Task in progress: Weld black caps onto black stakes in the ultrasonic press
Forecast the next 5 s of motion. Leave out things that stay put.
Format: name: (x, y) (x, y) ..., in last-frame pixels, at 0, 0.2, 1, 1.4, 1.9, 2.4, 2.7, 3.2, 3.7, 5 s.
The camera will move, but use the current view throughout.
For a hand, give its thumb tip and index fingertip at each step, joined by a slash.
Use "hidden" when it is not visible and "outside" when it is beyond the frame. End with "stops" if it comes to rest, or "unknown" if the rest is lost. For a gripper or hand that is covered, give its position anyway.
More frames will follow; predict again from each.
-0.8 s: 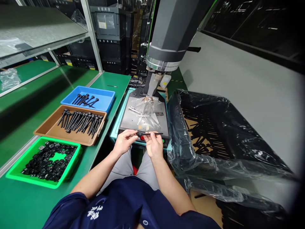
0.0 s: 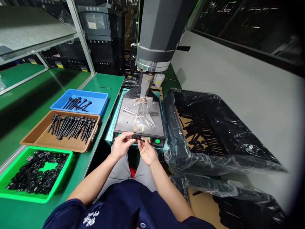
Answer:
black plastic stake: (140, 139) (144, 147) (146, 150) (133, 143) (142, 111) (145, 104) (143, 102) (142, 105) (141, 107) (141, 107)
black round cap: (135, 136) (136, 138) (144, 138) (132, 134) (143, 107) (145, 100) (144, 99) stops
left hand: (135, 140)/(134, 134) (135, 140)/(137, 136) (134, 113)/(132, 109) (137, 115)/(137, 111) (141, 114)/(135, 104) (145, 111)/(135, 101) (145, 110)/(135, 100) (145, 111)/(136, 100) (144, 114)/(134, 104) (143, 116)/(138, 107)
right hand: (148, 141)/(146, 140) (156, 144)/(147, 142) (145, 137)/(144, 138) (133, 133)/(131, 133) (142, 109)/(142, 106) (145, 101)/(144, 99) (143, 100)/(143, 98) (146, 100)/(145, 97) (148, 103)/(149, 100) unknown

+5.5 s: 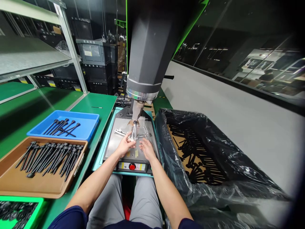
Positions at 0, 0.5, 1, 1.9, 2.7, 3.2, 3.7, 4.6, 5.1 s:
black plastic stake: (134, 128) (134, 128) (134, 128) (134, 128) (134, 128) (134, 128) (135, 133) (136, 142) (139, 154)
left hand: (137, 141)/(132, 132) (137, 141)/(135, 134) (120, 150)/(116, 142) (109, 164)/(106, 153) (133, 143)/(128, 135) (142, 146)/(140, 145) (140, 142)/(138, 133) (133, 142)/(126, 130) (124, 141)/(117, 130)
right hand: (142, 141)/(143, 138) (148, 152)/(148, 149) (159, 163)/(162, 159) (154, 169)/(162, 160) (156, 168)/(160, 161) (125, 164)/(124, 165) unknown

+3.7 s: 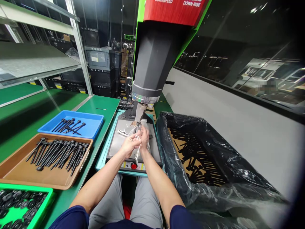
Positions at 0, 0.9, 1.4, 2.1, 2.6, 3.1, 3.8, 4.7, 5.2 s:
black plastic stake: (137, 135) (138, 142) (141, 154) (147, 154) (151, 169) (138, 157) (47, 156) hidden hidden
black round cap: hidden hidden hidden hidden (153, 161) (137, 155) hidden hidden hidden
left hand: (143, 140)/(141, 133) (137, 140)/(130, 130) (128, 140)/(121, 130) (126, 141)/(119, 131) (130, 155)/(125, 142) (136, 164)/(137, 164) (50, 157)/(51, 154) (11, 201)/(1, 211) (25, 220)/(22, 220)

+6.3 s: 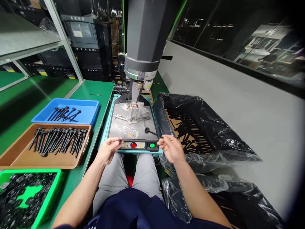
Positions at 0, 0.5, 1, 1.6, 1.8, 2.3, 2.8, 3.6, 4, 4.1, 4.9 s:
black plastic stake: (153, 134) (134, 144) (134, 149) (138, 159) (142, 156) (126, 158) (133, 120) (132, 111) stops
black round cap: (122, 141) (126, 138) (128, 141) (136, 145) (140, 145) (123, 147) (133, 115) (134, 105) stops
left hand: (119, 141)/(118, 139) (125, 141)/(123, 136) (127, 143)/(126, 139) (137, 148)/(137, 143) (122, 127)/(119, 121) (125, 126)/(119, 118) (123, 125)/(113, 116) (119, 122)/(110, 113) (118, 122)/(110, 114) (118, 122)/(110, 114) (121, 121)/(116, 113)
right hand: (164, 136)/(163, 136) (140, 147)/(140, 146) (138, 150)/(137, 151) (137, 145)/(135, 147) (141, 146)/(140, 145) (122, 150)/(121, 146) (132, 117)/(134, 114) (133, 106)/(134, 103) (134, 105)/(134, 104) (134, 106)/(135, 103) (144, 104)/(145, 102)

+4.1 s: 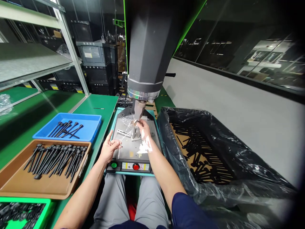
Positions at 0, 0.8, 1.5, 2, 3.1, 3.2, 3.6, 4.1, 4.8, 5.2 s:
clear plastic film sheet: (133, 135) (133, 130) (134, 128) (134, 126) (134, 128) stops
left hand: (119, 142)/(111, 131) (123, 140)/(118, 130) (121, 135)/(123, 127) (121, 122)/(122, 118) (115, 125)/(111, 121) (111, 131)/(107, 127) (114, 164)/(109, 154) (114, 165)/(109, 154) (120, 141)/(117, 136) (125, 134)/(121, 129)
right hand: (137, 123)/(138, 120) (148, 120)/(149, 118) (146, 123)/(148, 120) (146, 122)/(148, 120) unknown

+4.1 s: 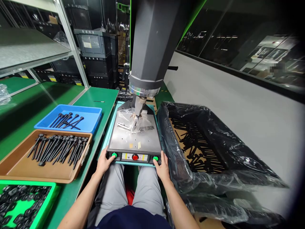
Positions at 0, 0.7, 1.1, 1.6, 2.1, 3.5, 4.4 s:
left hand: (114, 155)/(110, 145) (120, 133)/(117, 128) (126, 126)/(121, 121) (120, 126)/(119, 125) (136, 150)/(141, 156) (124, 132)/(126, 129) (123, 130)/(125, 127)
right hand: (155, 159)/(162, 151) (155, 140)/(157, 137) (144, 129)/(146, 126) (149, 127)/(150, 128) (149, 125)/(150, 126) (132, 127)/(131, 126) (137, 119)/(139, 118)

